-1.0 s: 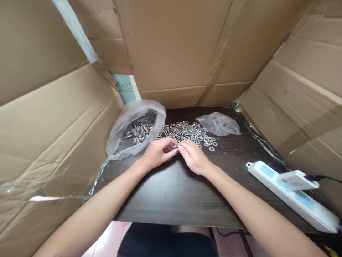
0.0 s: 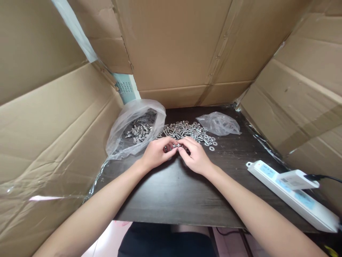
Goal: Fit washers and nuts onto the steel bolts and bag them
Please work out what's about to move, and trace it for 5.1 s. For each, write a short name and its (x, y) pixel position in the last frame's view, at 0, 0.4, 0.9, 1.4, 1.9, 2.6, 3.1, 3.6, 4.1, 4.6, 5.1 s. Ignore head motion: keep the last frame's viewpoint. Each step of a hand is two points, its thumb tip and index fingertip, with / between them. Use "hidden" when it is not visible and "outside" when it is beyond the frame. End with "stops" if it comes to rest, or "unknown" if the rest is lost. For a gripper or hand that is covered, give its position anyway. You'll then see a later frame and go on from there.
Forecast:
right hand: (180, 146)/(176, 147) (179, 146)/(176, 147) (180, 144)/(180, 151) (180, 146)/(177, 146) (180, 145)/(177, 147) (180, 144)/(178, 148) (180, 144)/(179, 149) (180, 143)/(181, 151) stops

